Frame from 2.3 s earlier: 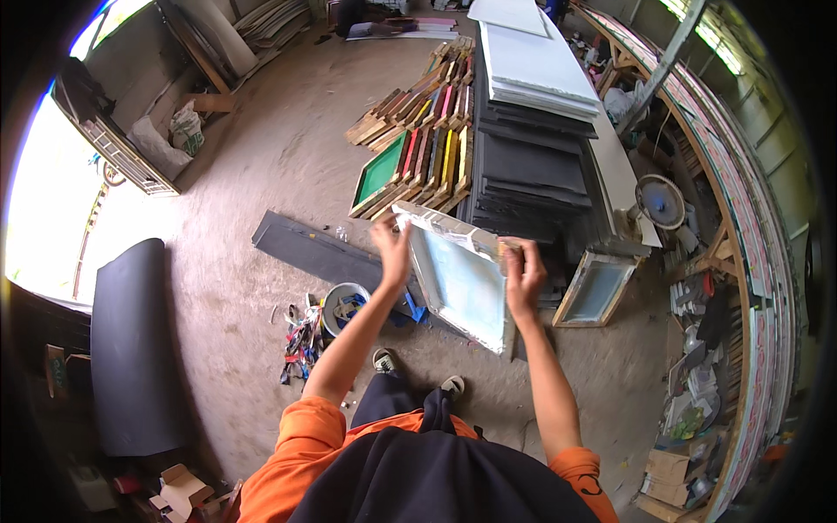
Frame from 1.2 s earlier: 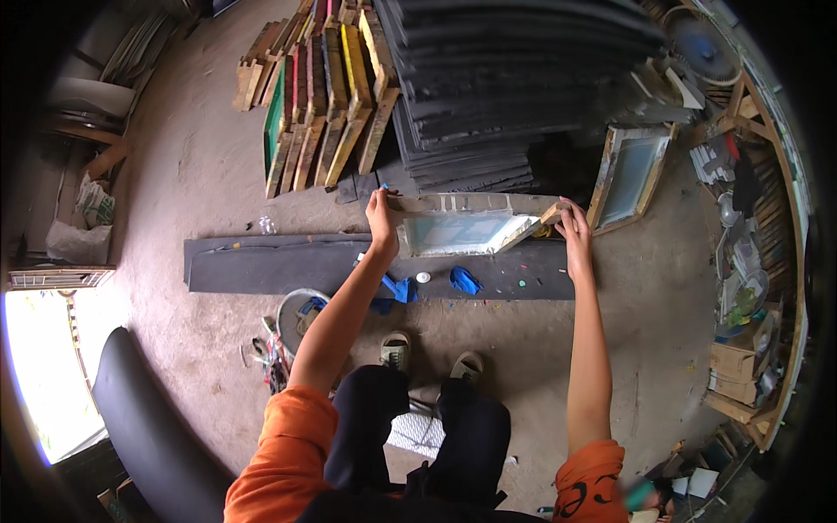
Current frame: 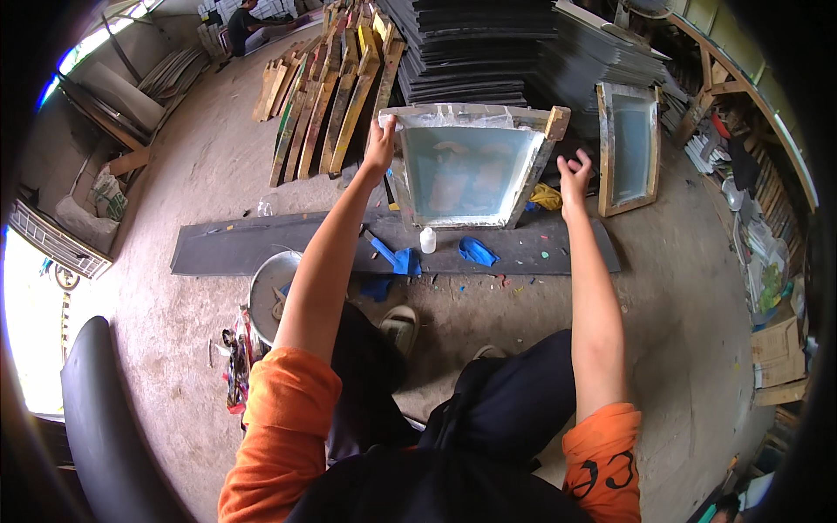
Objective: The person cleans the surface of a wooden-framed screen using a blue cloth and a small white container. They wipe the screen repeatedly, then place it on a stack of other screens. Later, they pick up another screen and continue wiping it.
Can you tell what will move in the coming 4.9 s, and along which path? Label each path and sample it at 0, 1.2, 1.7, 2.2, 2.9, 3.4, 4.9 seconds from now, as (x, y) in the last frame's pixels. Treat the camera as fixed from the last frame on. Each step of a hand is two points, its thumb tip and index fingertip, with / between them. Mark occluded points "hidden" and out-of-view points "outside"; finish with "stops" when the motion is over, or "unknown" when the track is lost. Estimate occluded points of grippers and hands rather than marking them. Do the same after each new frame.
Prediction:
wooden-framed blue mesh screen with white tape: (464, 170) (465, 154) (479, 157) (473, 154) stops
blue cloth: (477, 251) (514, 233) (526, 173) (462, 139) (479, 150) (516, 130) (486, 116)
left hand: (395, 118)/(392, 116) (402, 125)/(409, 133) (415, 124)/(422, 132) (410, 127)/(421, 131) (413, 126)/(421, 130) (413, 126)/(422, 130) (413, 129)/(409, 116)
right hand: (558, 158)/(575, 150) (530, 236)/(532, 240) (539, 176)/(544, 175) (456, 163)/(465, 142) (484, 168)/(483, 157) (532, 134)/(535, 129) (487, 127)/(496, 121)

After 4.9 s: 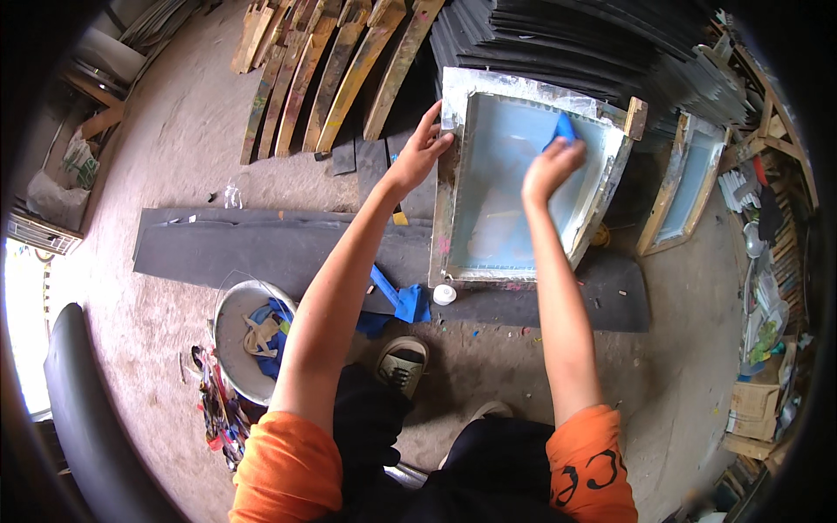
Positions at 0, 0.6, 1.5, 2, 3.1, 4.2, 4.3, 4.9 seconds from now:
blue cloth: (564, 132) (565, 138) (543, 189) (491, 178) (553, 254) (480, 302) stops
small white plastic bottle: (445, 295) (445, 295) (445, 295) (445, 295) (445, 295) (445, 295) (445, 295) (386, 267)
left hand: (450, 129)/(441, 102) (448, 136)/(446, 124) (446, 135)/(445, 120) (440, 137)/(438, 122) (438, 134)/(440, 120) (442, 306)/(432, 271) (446, 314)/(437, 279) (393, 274)/(382, 254)
right hand: (553, 140)/(568, 134) (521, 152)/(565, 139) (512, 210)/(537, 187) (477, 209)/(491, 178) (517, 263)/(549, 257) (487, 303)/(488, 289) (484, 303)/(485, 289) (465, 296)/(464, 284)

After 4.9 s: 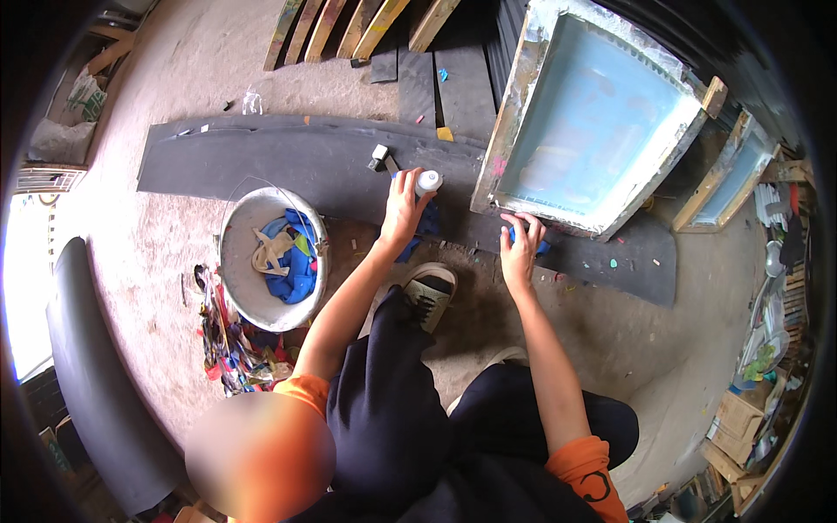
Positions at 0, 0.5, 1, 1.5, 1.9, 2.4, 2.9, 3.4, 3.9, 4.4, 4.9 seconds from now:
left hand: (431, 193)/(422, 170) (442, 201)/(432, 175) (471, 180)/(486, 124) (484, 139)/(461, 125) (490, 182)/(472, 157) (584, 241)/(591, 225) (592, 234)/(592, 226) (591, 228)/(590, 226) (588, 229)/(595, 218) (590, 229)/(593, 220) (589, 219)/(584, 216)
right hand: (505, 229)/(507, 216) (510, 244)/(512, 229) (619, 245)/(623, 232) (614, 221)/(615, 214) (600, 228)/(613, 221) (590, 229)/(596, 218) (589, 228)/(594, 218) (589, 228)/(595, 218) stops

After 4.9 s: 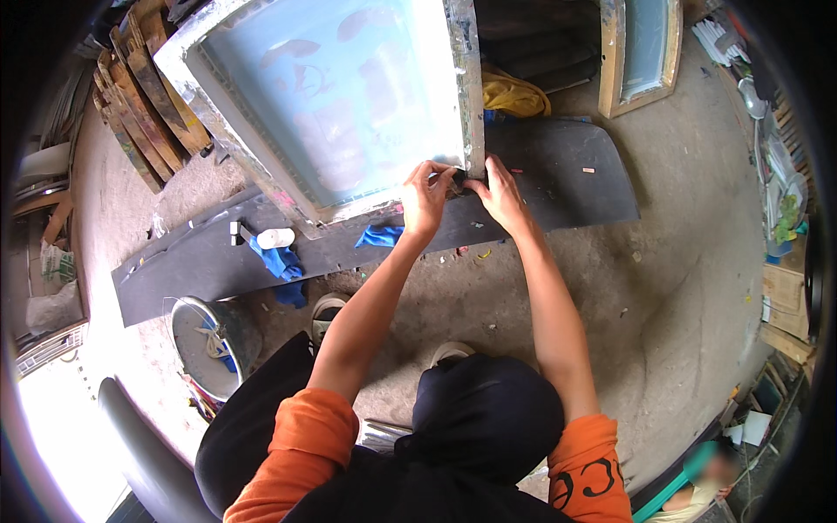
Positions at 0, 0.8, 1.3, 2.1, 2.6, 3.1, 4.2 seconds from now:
left hand: (453, 171)/(447, 170) (457, 178)/(457, 169) (454, 174)/(446, 173) (439, 177)/(447, 168) (444, 164)/(443, 147) (418, 147)/(409, 147) (416, 113)/(405, 128)
right hand: (469, 179)/(483, 160) (462, 180)/(494, 148) (460, 173)/(496, 149) (467, 176)/(495, 149) (468, 166)/(477, 146) (470, 167)/(482, 148) (462, 144)/(483, 120)

